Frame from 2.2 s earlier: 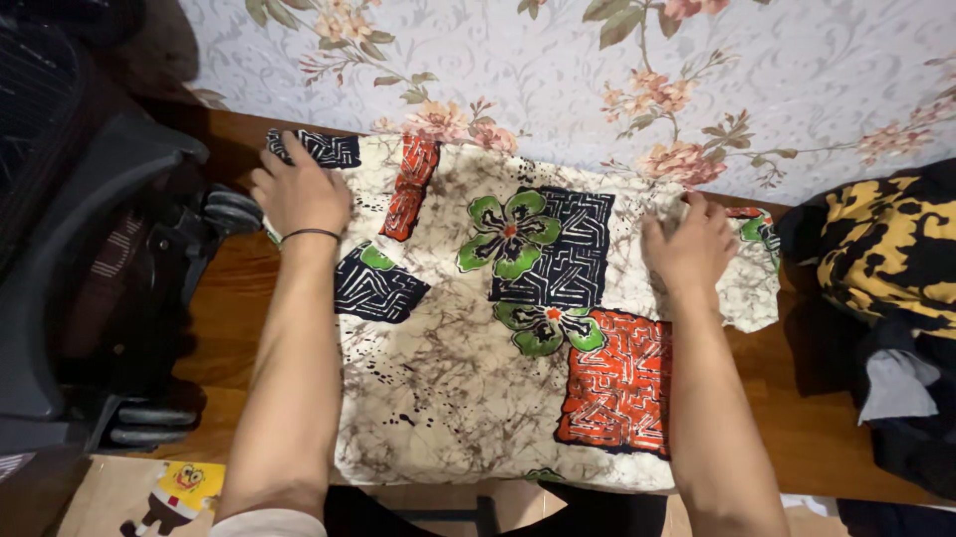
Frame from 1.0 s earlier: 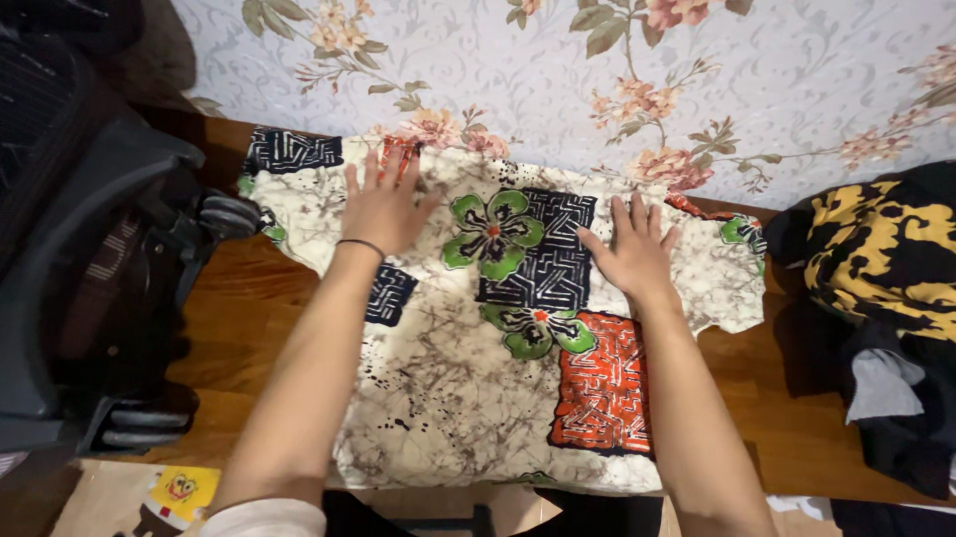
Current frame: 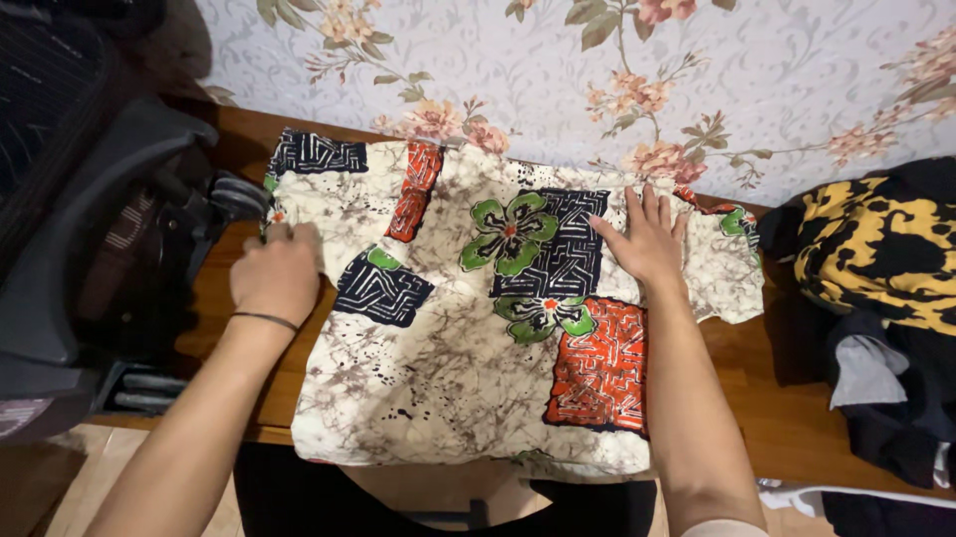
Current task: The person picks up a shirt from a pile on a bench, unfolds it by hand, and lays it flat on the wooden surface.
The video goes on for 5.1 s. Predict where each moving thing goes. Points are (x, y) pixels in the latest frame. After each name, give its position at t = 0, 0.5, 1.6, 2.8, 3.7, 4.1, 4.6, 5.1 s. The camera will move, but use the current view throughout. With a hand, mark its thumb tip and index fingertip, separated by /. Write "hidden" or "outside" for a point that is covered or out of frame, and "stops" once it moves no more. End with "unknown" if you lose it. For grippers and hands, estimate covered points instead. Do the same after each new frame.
cream batik shirt with green flowers and red and navy patches: (490, 301) (491, 302) (486, 309) (477, 313) (477, 309) stops
left hand: (305, 255)/(300, 241) (477, 210)/(459, 168) (420, 181)/(371, 148) (445, 191)/(401, 152) (466, 199)/(454, 164) (501, 198)/(487, 158) (489, 196)/(459, 148) (504, 207)/(482, 164)
right hand: (593, 225)/(632, 189) (592, 223)/(632, 189) (627, 218)/(674, 200) (560, 226)/(606, 192) (568, 217)/(605, 184) (563, 218)/(603, 184) stops

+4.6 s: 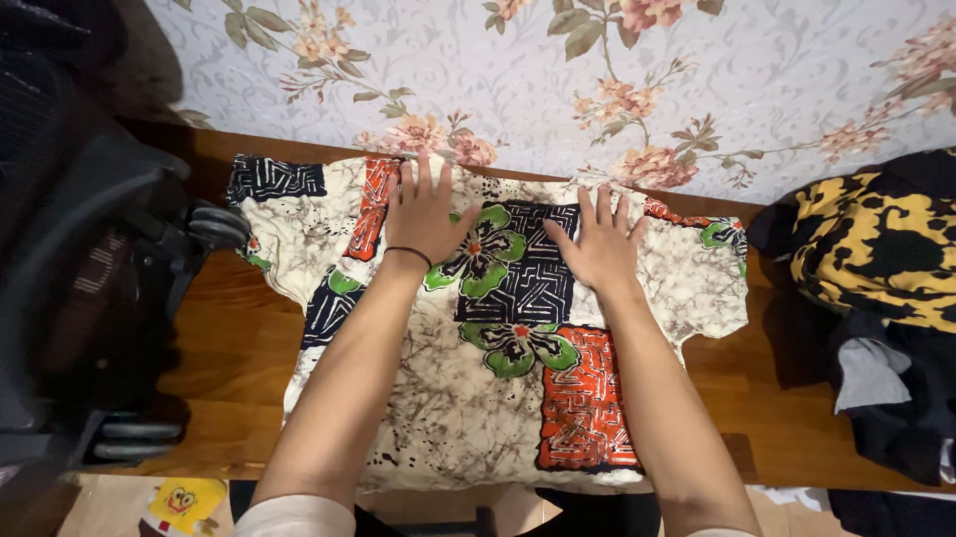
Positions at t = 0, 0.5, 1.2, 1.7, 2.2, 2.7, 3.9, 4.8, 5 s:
left hand: (478, 208)/(445, 160) (493, 218)/(469, 175) (579, 234)/(570, 199) (577, 241)/(569, 202) (575, 243)/(567, 205) (578, 242)/(569, 205) outside outside outside
right hand: (548, 227)/(586, 190) (550, 224)/(587, 186) (599, 208)/(595, 183) (688, 267)/(738, 265) (719, 225)/(706, 225) (630, 222)/(617, 215) (636, 219)/(620, 212) (687, 167)/(678, 159) (671, 171)/(662, 165)

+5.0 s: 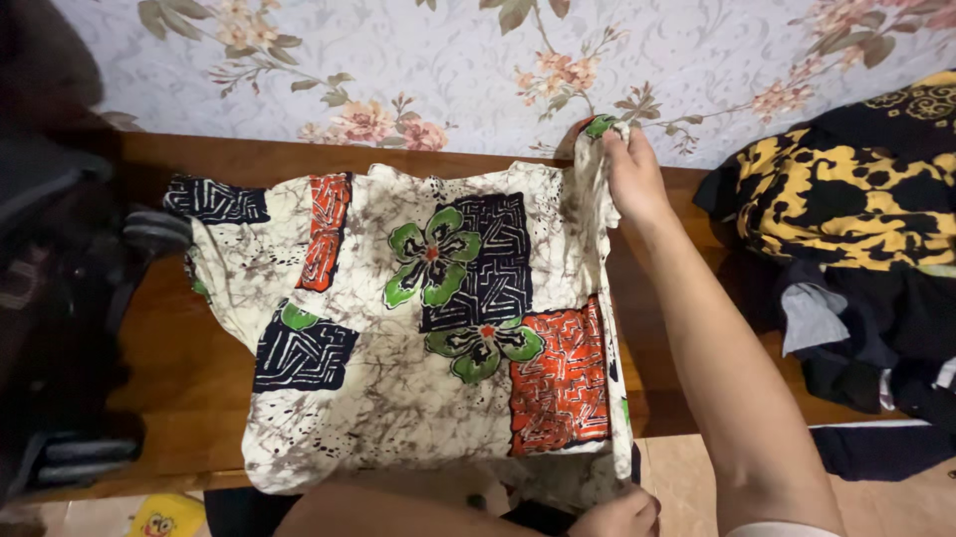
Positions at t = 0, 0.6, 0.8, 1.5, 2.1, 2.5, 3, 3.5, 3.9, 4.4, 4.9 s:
cream batik shirt with green flowers and red and navy patches: (427, 330) (427, 340) (422, 345) (413, 342) (412, 338) (415, 341) (415, 343) (411, 345) (408, 343) (406, 338) (416, 334)
left hand: (622, 518)/(624, 512) outside outside (508, 314)/(510, 292) (517, 301)/(523, 288) (511, 303)/(505, 246) (515, 303)/(519, 280) (514, 293)/(514, 277) (538, 501)/(527, 477) (535, 427)/(532, 375) (424, 319)/(389, 264)
right hand: (613, 137)/(605, 133) (530, 149)/(537, 150) (520, 152)/(523, 161) (512, 204)/(523, 194) (545, 224)/(562, 254) (573, 210)/(574, 218) (520, 334)/(536, 335) (508, 311)/(520, 309) (504, 310)/(521, 313) (528, 296)/(526, 291) (484, 257)/(508, 213)

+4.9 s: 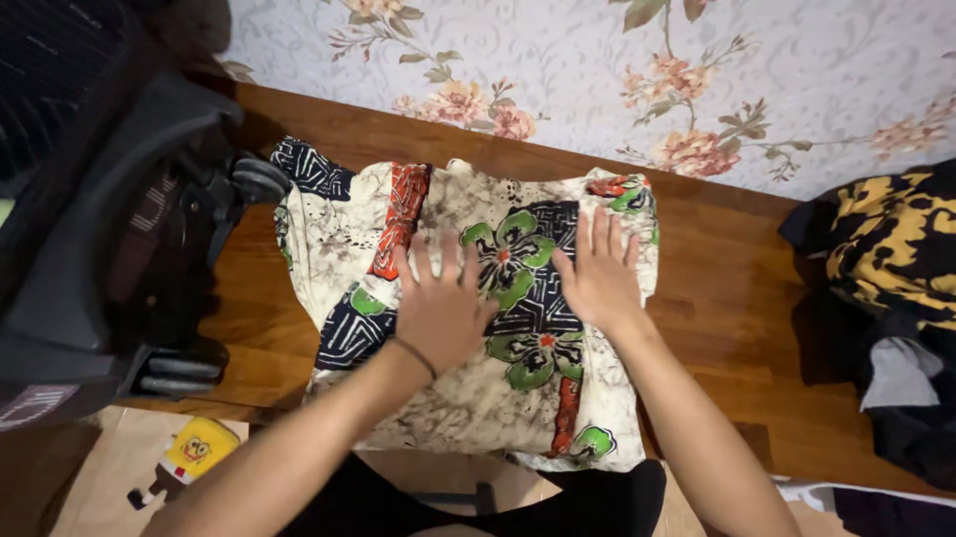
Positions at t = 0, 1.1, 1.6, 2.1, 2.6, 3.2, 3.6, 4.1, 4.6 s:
cream batik shirt with green flowers and red and navy patches: (478, 316) (533, 303) (522, 297) (518, 297) (526, 313) (533, 315) stops
left hand: (492, 304)/(468, 243) (539, 228)/(526, 180) (351, 180)/(339, 147) (391, 138)/(390, 115) (515, 166)/(519, 146) (438, 353)/(420, 332) (362, 358)/(384, 353) (352, 441)/(353, 425) (307, 505)/(305, 464)
right hand: (557, 254)/(588, 214) (590, 192)/(644, 186) (573, 180)/(632, 171) (567, 177)/(613, 168) (499, 197)/(495, 188) (517, 176)/(504, 169) (505, 175)/(506, 178) (516, 173)/(514, 169) (556, 153)/(564, 159)

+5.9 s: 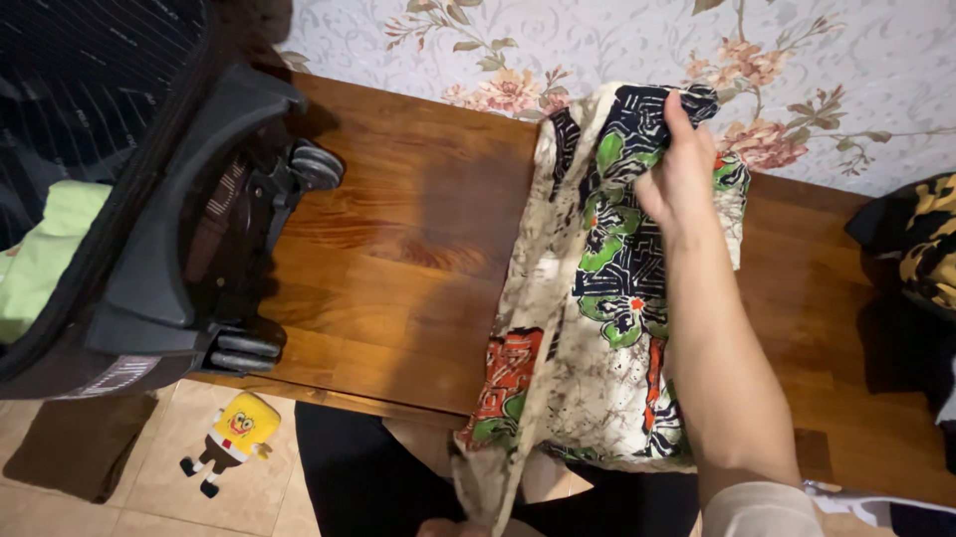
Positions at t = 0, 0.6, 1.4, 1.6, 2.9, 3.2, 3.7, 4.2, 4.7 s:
cream batik shirt with green flowers and red and navy patches: (600, 295) (603, 298) (600, 310) (602, 310) (597, 315) stops
left hand: (489, 510)/(501, 485) (553, 522)/(562, 499) (659, 286)/(657, 247) (655, 281)/(650, 227) (607, 229)/(597, 223) (608, 241)/(598, 217) (552, 248)/(578, 202) (527, 283)/(520, 207) (590, 254)/(578, 199)
right hand: (672, 102)/(665, 111) (654, 163)/(686, 146) (847, 60)/(832, 66) (889, 78)/(862, 88) (648, 193)/(651, 216) (642, 212)/(643, 204) (635, 220)/(642, 201) stops

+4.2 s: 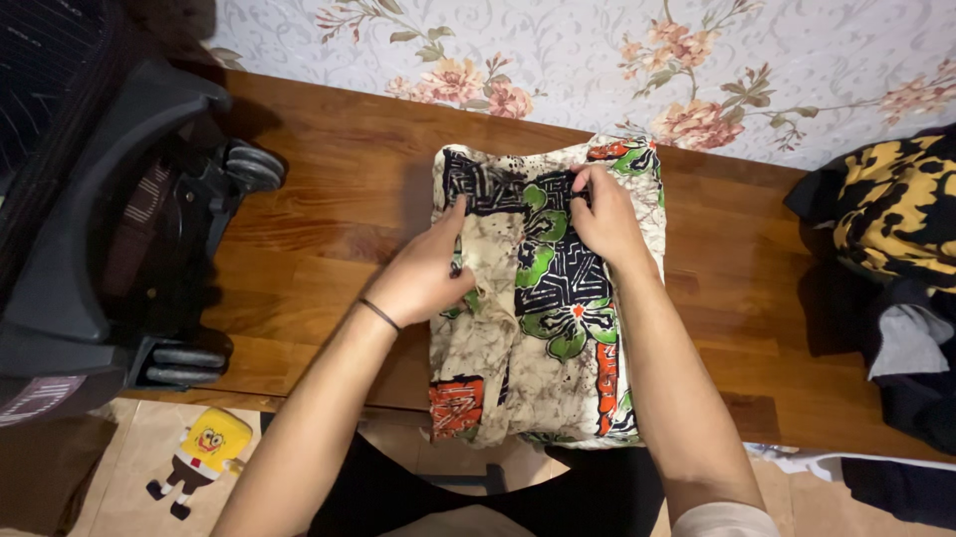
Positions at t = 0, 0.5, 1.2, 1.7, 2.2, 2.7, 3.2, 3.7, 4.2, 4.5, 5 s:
cream batik shirt with green flowers and red and navy patches: (542, 300) (541, 299) (538, 296) (537, 290) (517, 272) (498, 282) (465, 274) (471, 265) (470, 265) (471, 265) (473, 275)
left hand: (471, 271)/(459, 193) (536, 236)/(521, 181) (578, 266)/(588, 208) (565, 260)/(595, 212) (537, 222)/(554, 165) (499, 208)/(509, 152) (445, 182)/(436, 137) (445, 172)/(431, 131) (444, 166)/(430, 125) (442, 164)/(428, 127) (433, 161)/(416, 125)
right hand: (579, 200)/(582, 187) (583, 200)/(581, 183) (622, 183)/(608, 151) (542, 238)/(618, 176) (505, 395)/(603, 342) (512, 349)/(592, 282) (525, 427)/(615, 367) (627, 356)/(663, 314) (543, 474)/(571, 441) (683, 460)/(691, 447) (682, 453)/(679, 451)

